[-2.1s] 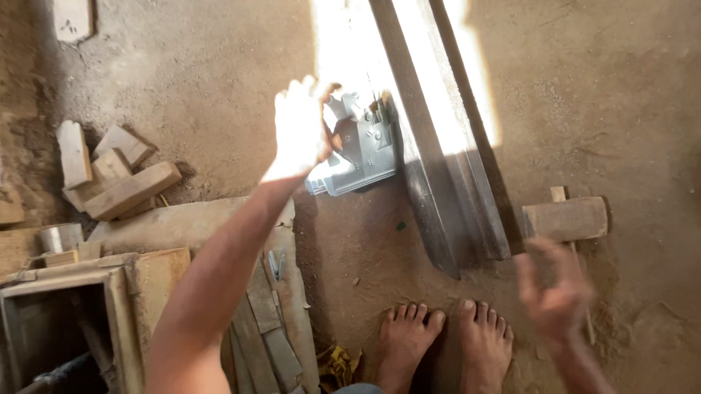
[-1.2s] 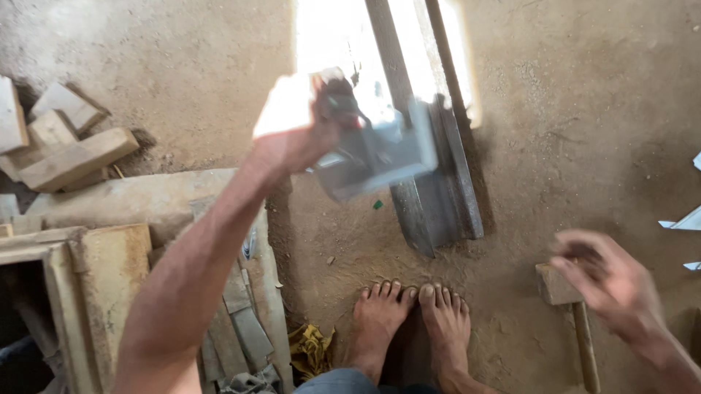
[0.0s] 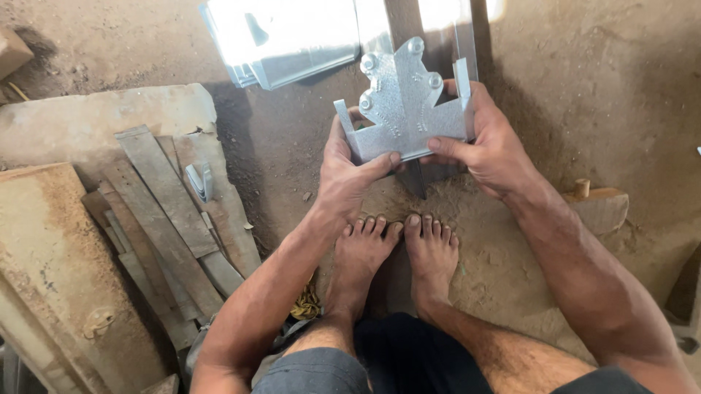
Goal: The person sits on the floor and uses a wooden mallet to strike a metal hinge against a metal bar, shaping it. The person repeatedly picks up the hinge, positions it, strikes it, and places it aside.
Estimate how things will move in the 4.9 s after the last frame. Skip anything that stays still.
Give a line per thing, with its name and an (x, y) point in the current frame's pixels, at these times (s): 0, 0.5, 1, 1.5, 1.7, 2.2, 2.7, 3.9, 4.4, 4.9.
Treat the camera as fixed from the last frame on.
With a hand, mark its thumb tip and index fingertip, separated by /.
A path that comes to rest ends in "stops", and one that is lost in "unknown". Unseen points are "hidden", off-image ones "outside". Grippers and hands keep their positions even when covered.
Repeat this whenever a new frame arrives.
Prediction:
wooden mallet: (597, 211) (597, 211) (597, 211) (597, 211) (597, 211) (597, 211) (597, 211) (597, 211) (575, 214) (501, 123)
embossed silver metal hinge: (403, 112) (404, 112) (401, 111) (400, 111) (398, 110) (414, 90) (411, 96) (404, 95) (406, 103) (401, 102)
left hand: (397, 154)/(372, 114) (396, 152)/(373, 120) (398, 147)/(375, 120) (401, 145)/(380, 115) (389, 143)/(342, 104) (435, 64)/(391, 27) (423, 62)/(390, 10) (408, 52)/(417, 43) (410, 138)/(362, 46) (413, 153)/(382, 48)
right hand: (430, 140)/(439, 89) (434, 138)/(444, 91) (388, 82)/(406, 32) (385, 88)/(395, 36) (386, 87)/(396, 36) (402, 67)/(407, 18) (405, 50)/(409, 0) (386, 65)/(393, 1) (536, 251)/(593, 243) (503, 215)/(504, 220)

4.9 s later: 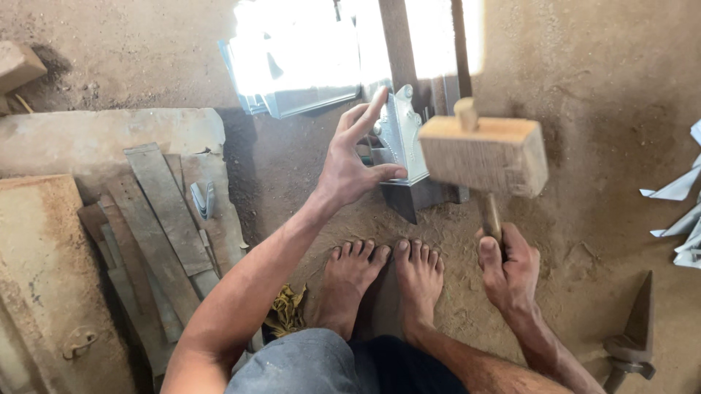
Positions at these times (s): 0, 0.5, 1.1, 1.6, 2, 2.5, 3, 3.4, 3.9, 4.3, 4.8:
wooden mallet: (484, 162) (473, 163) (491, 94) (592, 181) (537, 177) (513, 181) (625, 226) (524, 218) stops
embossed silver metal hinge: (400, 139) (398, 141) (403, 140) (433, 170) (403, 155) (404, 154) (407, 155) (397, 154) (412, 142) (565, 76) (567, 82)
embossed silver metal hinge: (311, 69) (311, 69) (311, 69) (311, 69) (311, 69) (311, 69) (311, 69) (311, 69) (311, 69) (323, 71) (407, 148)
left hand: (408, 184)/(385, 92) (408, 185)/(387, 94) (406, 183)/(380, 94) (427, 195)/(468, 148) (408, 191)/(382, 116) (409, 192)/(388, 117) (410, 192)/(390, 115) (378, 165)/(360, 101) (293, 53)/outside (316, 74)/(289, 26) (394, 127)/(377, 91)
right hand: (487, 244)/(487, 249) (491, 224)/(482, 238) (481, 189)/(477, 210) (540, 244)/(517, 263) (507, 252)/(492, 261) (496, 235)/(484, 244) (519, 265)/(499, 271) (517, 277)/(527, 275) (442, 143)/(408, 149) (544, 78)/(620, 35) (421, 157)/(418, 132)

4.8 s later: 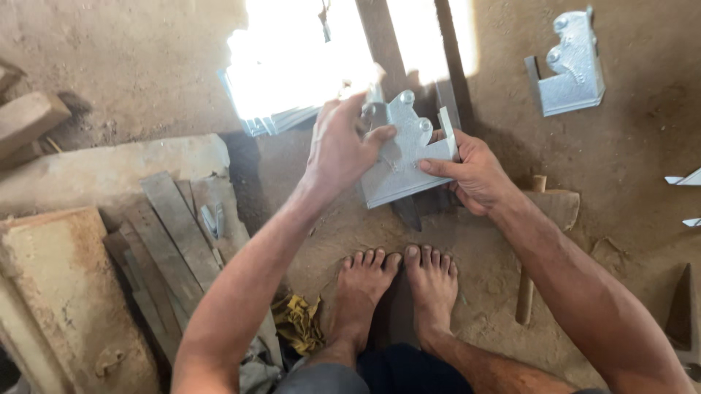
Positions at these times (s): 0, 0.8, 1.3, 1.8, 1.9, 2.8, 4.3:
wooden mallet: (544, 213) (544, 213) (544, 213) (544, 213) (544, 213) (538, 218) (616, 133)
embossed silver metal hinge: (407, 153) (398, 154) (412, 154) (400, 131) (400, 136) (407, 145) (402, 153)
left hand: (392, 133)/(372, 100) (391, 188)/(375, 153) (404, 112)/(370, 85) (409, 126)/(386, 84) (406, 122)/(390, 85) (417, 190)/(377, 107) (405, 182)/(381, 101)
right hand: (423, 161)/(419, 136) (407, 130)/(442, 64) (397, 120)/(396, 85) (389, 132)/(392, 87) (390, 128)/(388, 86) (524, 278)/(527, 278) (534, 226)/(504, 241)

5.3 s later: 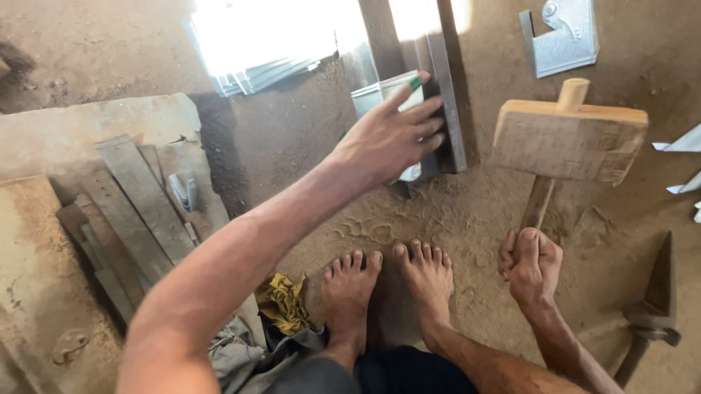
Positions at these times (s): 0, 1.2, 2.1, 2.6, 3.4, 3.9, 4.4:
wooden mallet: (566, 148) (508, 123) (511, 214) stops
embossed silver metal hinge: (394, 118) (393, 123) (541, 105) (604, 137) stops
embossed silver metal hinge: (268, 35) (268, 35) (282, 2) (363, 102) (392, 120) (387, 119) (391, 125)
left hand: (402, 149)/(457, 128) (403, 165)/(371, 75) (267, 50)/outside (338, 69)/(310, 22) (375, 162)/(359, 128) (372, 147)/(337, 111) (366, 128)/(328, 103)
right hand: (533, 231)/(513, 255) (505, 228)/(502, 252) (512, 125)/(547, 72) (485, 153)/(486, 108) (424, 146)/(431, 99) (370, 88)/(379, 52) (372, 97)/(379, 53)

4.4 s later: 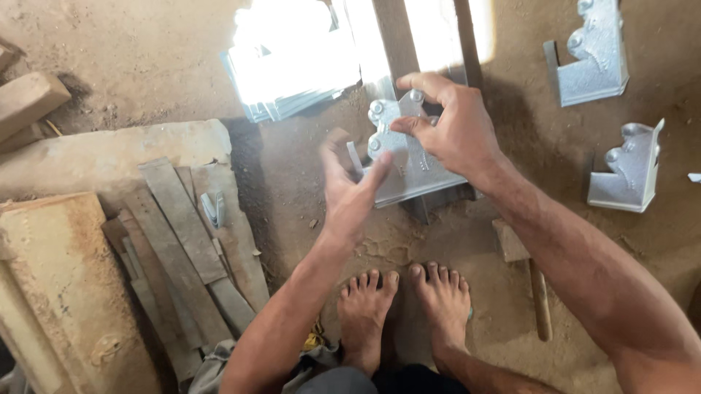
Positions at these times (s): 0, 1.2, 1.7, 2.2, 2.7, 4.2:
embossed silver metal hinge: (410, 155) (412, 153) (420, 209) (415, 191) (414, 149) (414, 149)
left hand: (385, 156)/(351, 130) (402, 174)/(383, 146) (394, 198)/(393, 191) (402, 193)/(395, 182) (401, 173)/(385, 149) (391, 164)/(349, 121)
right hand: (392, 126)/(400, 86) (398, 119)/(405, 92) (425, 203)/(427, 198) (414, 179)/(423, 162) (398, 122)/(405, 96) (393, 116)/(404, 85)

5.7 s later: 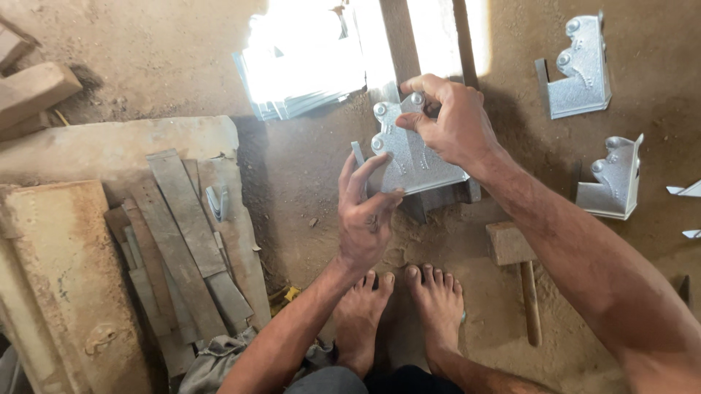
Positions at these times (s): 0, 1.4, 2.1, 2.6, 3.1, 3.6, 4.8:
embossed silver metal hinge: (412, 151) (412, 152) (411, 152) (425, 155) (406, 153) (414, 222) (413, 152)
left hand: (400, 200)/(404, 196) (399, 171)/(384, 148) (399, 175)/(384, 152) (407, 108)/(372, 71) (393, 181)/(384, 162) (390, 225)/(388, 219) (400, 172)/(388, 162)
right hand: (396, 121)/(405, 92) (396, 120)/(403, 89) (396, 121)/(405, 89) (410, 114)/(406, 79) (403, 121)/(399, 96) (439, 231)/(438, 215) (404, 118)/(411, 90)

